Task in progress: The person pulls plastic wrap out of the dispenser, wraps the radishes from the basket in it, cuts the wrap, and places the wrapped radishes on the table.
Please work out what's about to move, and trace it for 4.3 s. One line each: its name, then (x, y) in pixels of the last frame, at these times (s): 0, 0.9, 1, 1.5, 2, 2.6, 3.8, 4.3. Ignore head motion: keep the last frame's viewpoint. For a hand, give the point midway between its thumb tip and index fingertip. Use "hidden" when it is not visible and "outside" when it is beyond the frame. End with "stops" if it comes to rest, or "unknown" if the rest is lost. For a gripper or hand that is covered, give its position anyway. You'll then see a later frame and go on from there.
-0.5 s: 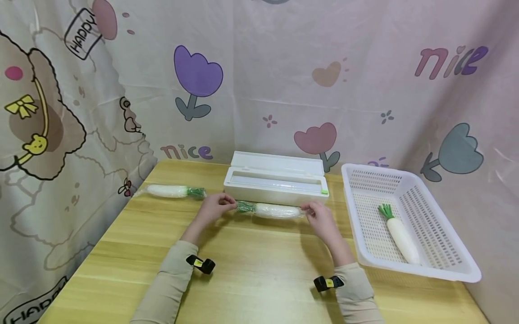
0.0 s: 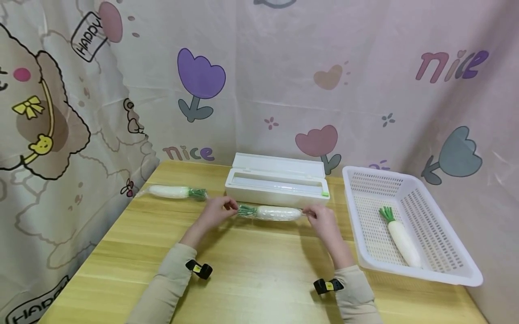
white radish wrapped in plastic film: (272, 212) (233, 217) (227, 217) (200, 215) (183, 211) (169, 206) (163, 208) (166, 202)
left hand: (232, 212) (190, 214) (184, 215) (157, 211) (139, 208) (125, 199) (132, 200) (169, 182)
right hand: (302, 216) (260, 223) (254, 222) (224, 218) (207, 218) (191, 217) (216, 206) (268, 189)

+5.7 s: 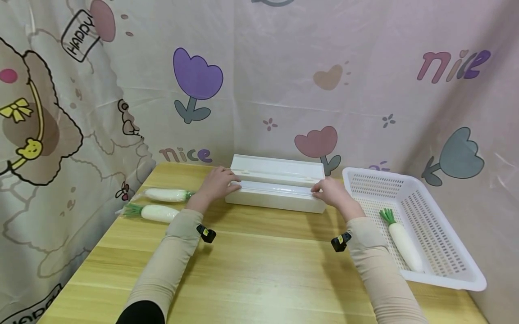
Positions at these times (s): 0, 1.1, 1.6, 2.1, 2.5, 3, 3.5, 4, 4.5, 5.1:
sheet of clear plastic wrap: (276, 187) (275, 186) (275, 184) (275, 181) (276, 178) (276, 175) (277, 171) (276, 167) stops
left hand: (234, 185) (232, 181) (232, 176) (231, 171) (230, 166) (229, 159) (229, 150) (228, 140) (225, 133) (222, 135)
right hand: (308, 194) (309, 191) (309, 186) (312, 182) (313, 178) (315, 170) (318, 162) (321, 152) (325, 144) (332, 150)

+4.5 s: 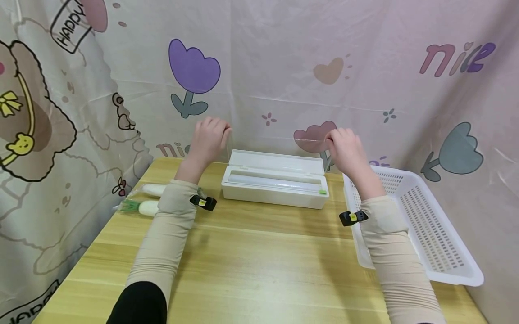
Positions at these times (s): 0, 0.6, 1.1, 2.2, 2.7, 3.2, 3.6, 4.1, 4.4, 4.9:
sheet of clear plastic wrap: (276, 160) (276, 161) (277, 163) (266, 212) (259, 207) (266, 219) (267, 227) stops
left hand: (223, 128) (219, 130) (214, 134) (198, 226) (196, 221) (200, 238) (204, 255) (210, 268) (210, 271) (208, 277)
right hand: (325, 140) (332, 146) (334, 153) (310, 244) (286, 218) (308, 253) (315, 269) (307, 279) (305, 284) (311, 292)

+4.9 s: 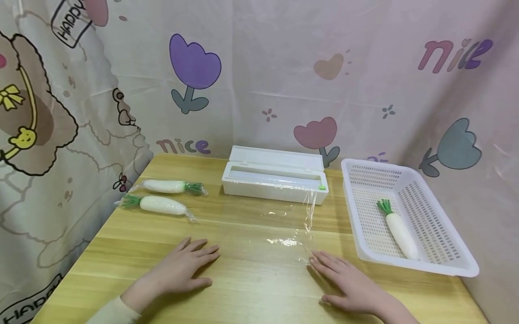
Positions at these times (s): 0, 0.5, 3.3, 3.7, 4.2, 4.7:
white radish with green stalks: (399, 231) (399, 231) (400, 208) (403, 197) (399, 185) (369, 179)
right hand: (311, 284) (350, 257) (393, 210) (399, 194) (392, 179) (361, 173)

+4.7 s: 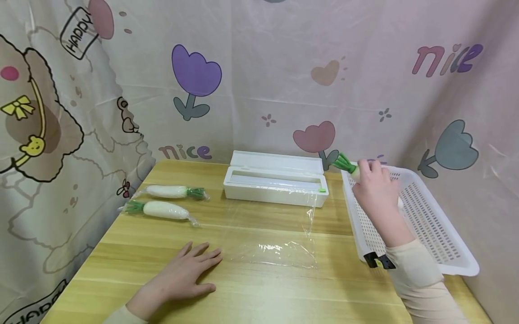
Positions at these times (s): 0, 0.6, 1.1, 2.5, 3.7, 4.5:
white radish with green stalks: (367, 180) (312, 195) (278, 216) (264, 228) stops
right hand: (359, 174) (298, 192) (263, 215) (245, 230) (299, 256) (305, 258)

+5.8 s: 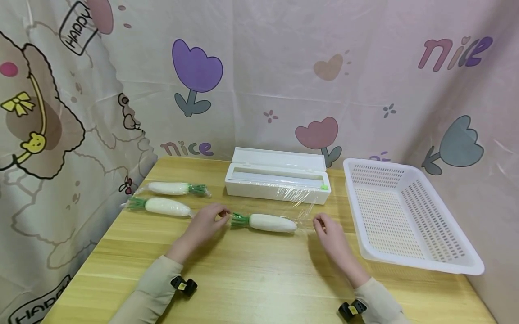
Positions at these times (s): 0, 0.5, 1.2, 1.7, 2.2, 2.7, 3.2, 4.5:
left hand: (224, 217) (227, 208) (228, 210) (228, 207) (226, 208) (225, 203) (241, 222) (255, 215)
right hand: (310, 222) (307, 216) (303, 225) (305, 223) (308, 224) (309, 223) (297, 221) (275, 220)

